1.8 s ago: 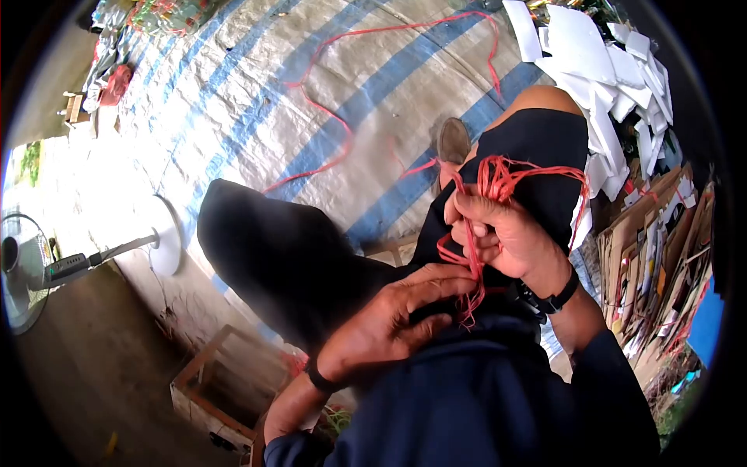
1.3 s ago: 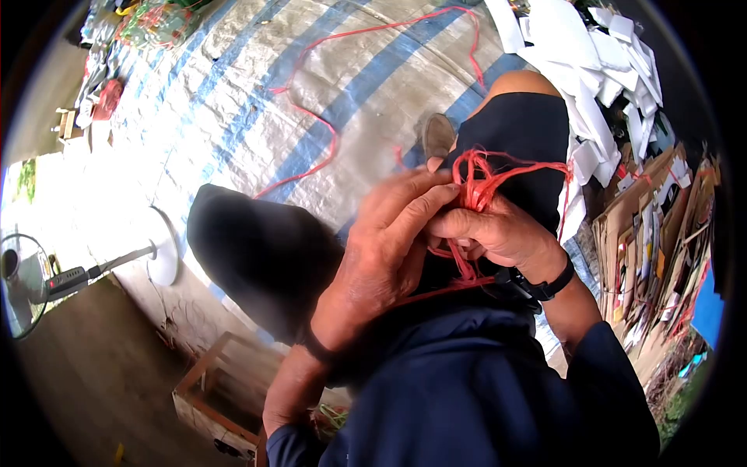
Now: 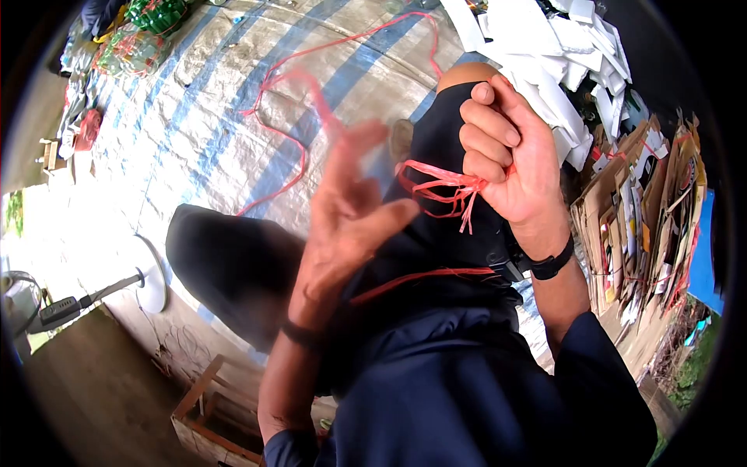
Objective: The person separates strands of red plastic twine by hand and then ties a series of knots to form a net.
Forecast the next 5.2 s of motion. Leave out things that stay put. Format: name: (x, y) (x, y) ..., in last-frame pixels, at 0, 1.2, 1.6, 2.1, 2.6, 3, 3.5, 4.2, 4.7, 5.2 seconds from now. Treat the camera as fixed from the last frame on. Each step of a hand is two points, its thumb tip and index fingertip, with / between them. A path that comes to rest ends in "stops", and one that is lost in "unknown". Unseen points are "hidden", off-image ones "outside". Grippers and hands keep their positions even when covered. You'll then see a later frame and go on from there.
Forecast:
bundle of red plastic twine: (449, 184) (452, 154) (432, 159) (404, 160) (424, 174) (431, 178) (407, 134) (447, 80) (405, 98) (299, 123)
left hand: (408, 202)/(381, 128) (230, 212)/(234, 218) (203, 215)/(218, 220) (175, 207)/(190, 209) (137, 201)/(147, 220) (137, 197)/(146, 209) (133, 187)/(142, 177) (143, 181)/(148, 176) (183, 160)/(190, 166) (200, 150)/(218, 141)
right hand: (500, 78)/(490, 97) (558, 109)/(536, 103) (566, 108)/(565, 115) (568, 116)/(556, 115) (527, 199)/(516, 209) (534, 209)/(529, 202) (563, 171)/(563, 159) (615, 113)/(612, 107) (583, 115)/(580, 113) (306, 191)/(272, 72)

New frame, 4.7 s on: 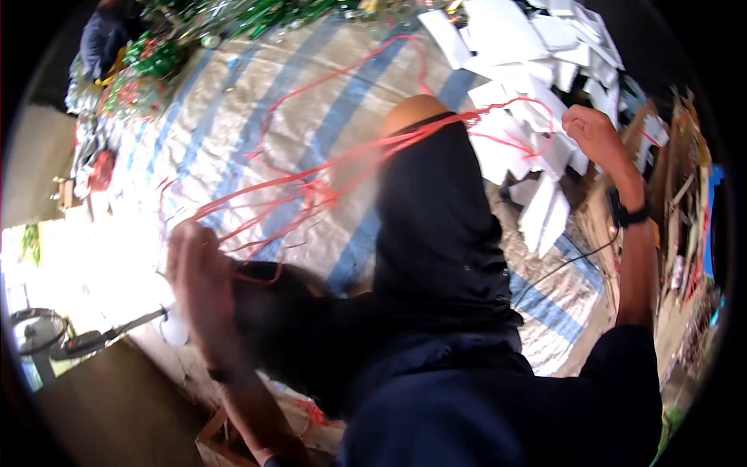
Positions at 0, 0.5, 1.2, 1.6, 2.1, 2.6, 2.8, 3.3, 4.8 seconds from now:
bundle of red plastic twine: (373, 149) (268, 204) (261, 247) (314, 221) (299, 218) (288, 218) (288, 228) (289, 228) (311, 221)
left hand: (188, 227)/(195, 231) (195, 233)/(207, 225) (241, 257)/(246, 240) (218, 266)/(241, 256) (301, 274)/(314, 274) (281, 251)/(296, 261) (275, 260)/(290, 268) (268, 260)/(286, 260) (300, 259)/(312, 256)
right hand: (570, 123)/(567, 121) (284, 257)/(240, 160) (265, 240)/(281, 257) (285, 143)/(286, 167) (270, 193)/(277, 199) (293, 250)/(270, 237) (291, 261)/(259, 244) (305, 266)/(270, 251) (309, 242)/(320, 241)

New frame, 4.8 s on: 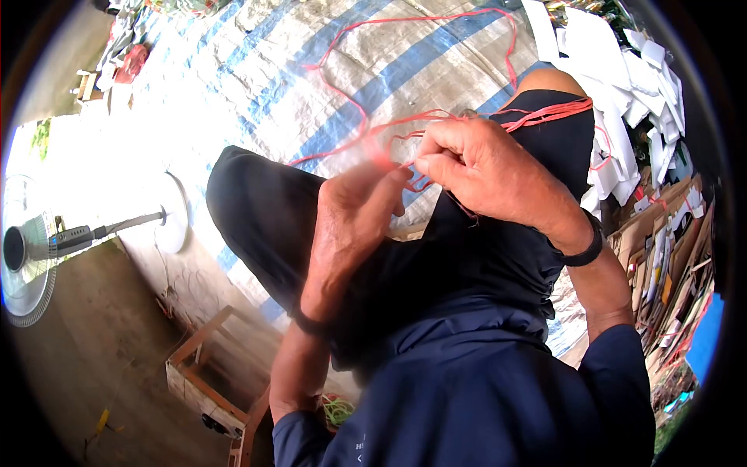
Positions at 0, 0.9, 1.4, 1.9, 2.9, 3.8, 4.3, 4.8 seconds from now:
bundle of red plastic twine: (426, 134) (438, 134) (443, 144) (444, 140) (435, 123) (439, 122) (434, 125) (433, 128)
left hand: (397, 173)/(406, 175) (378, 174)/(390, 193) (366, 172)/(385, 181) (391, 173)/(395, 168) (377, 179)/(382, 183) (364, 163)/(389, 176) (378, 168)/(398, 192) (373, 164)/(388, 160)
right hand: (422, 156)/(431, 159) (427, 156)/(422, 182) (395, 186)/(389, 197) (398, 183)/(391, 188) (398, 167)/(396, 179) (393, 158)/(391, 154) (401, 154)/(391, 151) (402, 155)/(396, 164)

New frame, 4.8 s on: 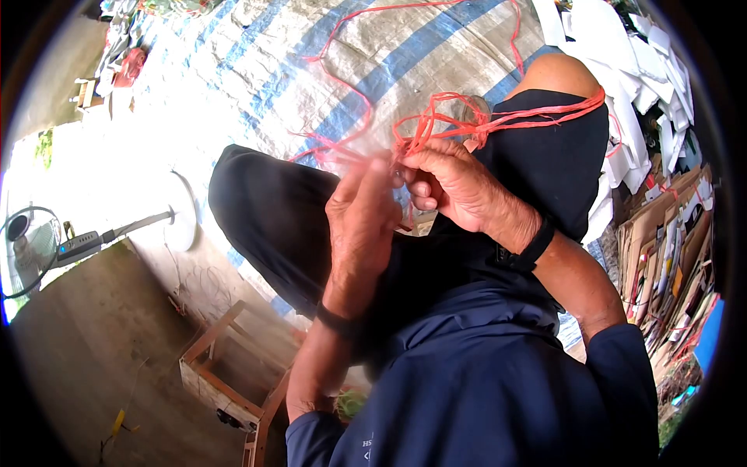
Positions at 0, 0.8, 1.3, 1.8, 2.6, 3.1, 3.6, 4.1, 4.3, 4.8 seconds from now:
left hand: (376, 160)/(392, 155) (378, 155)/(403, 169) (381, 155)/(399, 171) (380, 155)/(393, 153) (385, 166)/(398, 179) (388, 175)/(404, 182) (389, 177)/(403, 191) (392, 172)/(403, 185) (395, 173)/(405, 189) (397, 177)/(406, 191)
right hand: (406, 149)/(401, 158) (413, 137)/(406, 153) (412, 137)/(416, 157) (416, 134)/(391, 148) (407, 159)/(402, 156) (408, 165)/(401, 159) (404, 172)/(401, 163) (409, 166)/(399, 165) (410, 170)/(402, 169) (410, 177)/(403, 174)

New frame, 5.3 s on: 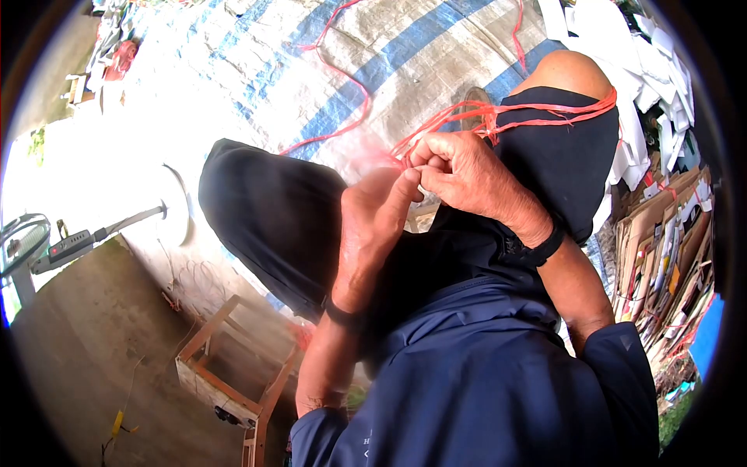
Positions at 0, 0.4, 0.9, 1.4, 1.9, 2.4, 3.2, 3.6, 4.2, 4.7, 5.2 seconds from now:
bundle of red plastic twine: (441, 119) (443, 121) (444, 120) (429, 135) (455, 126) (434, 163) (432, 178) (435, 191) (434, 176) (436, 162) (435, 161)
left hand: (408, 168)/(418, 186) (400, 165)/(412, 189) (390, 158)/(404, 178) (394, 165)/(402, 184) (388, 162)/(404, 175) (390, 165)/(406, 183) (391, 170)/(405, 188) (401, 173)/(413, 194) (411, 179)/(419, 196) (422, 183)/(427, 204) (418, 183)/(425, 204)
right hand: (423, 167)/(423, 167) (418, 168)/(421, 168) (409, 166)/(411, 162) (419, 159)/(421, 157) (412, 155)/(412, 155) (419, 147)/(418, 153) (416, 147)/(410, 158) (417, 165)/(412, 164) (422, 143)/(425, 155) (436, 120)/(427, 135) (433, 114)/(425, 130)

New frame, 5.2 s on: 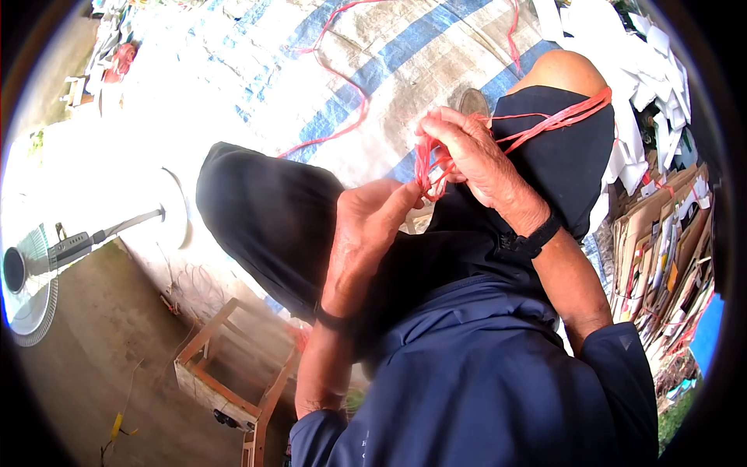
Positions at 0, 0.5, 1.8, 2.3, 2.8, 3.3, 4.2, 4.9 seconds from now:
bundle of red plastic twine: (430, 161) (429, 166) (432, 162) (430, 163) (426, 171) (443, 172) (560, 71) (653, 82)
left hand: (413, 183)/(421, 203) (387, 170)/(400, 191) (392, 189)/(400, 213) (383, 194)/(393, 216) (334, 182)/(348, 204) (340, 190)/(346, 216) (355, 145)/(349, 159) (472, 94)/(447, 118)
right hand: (428, 115)/(420, 131) (414, 149)/(414, 183) (434, 131)/(462, 147) (430, 132)/(456, 144) (422, 145)/(411, 174) (456, 184)/(462, 182) (631, 85)/(619, 65) unknown

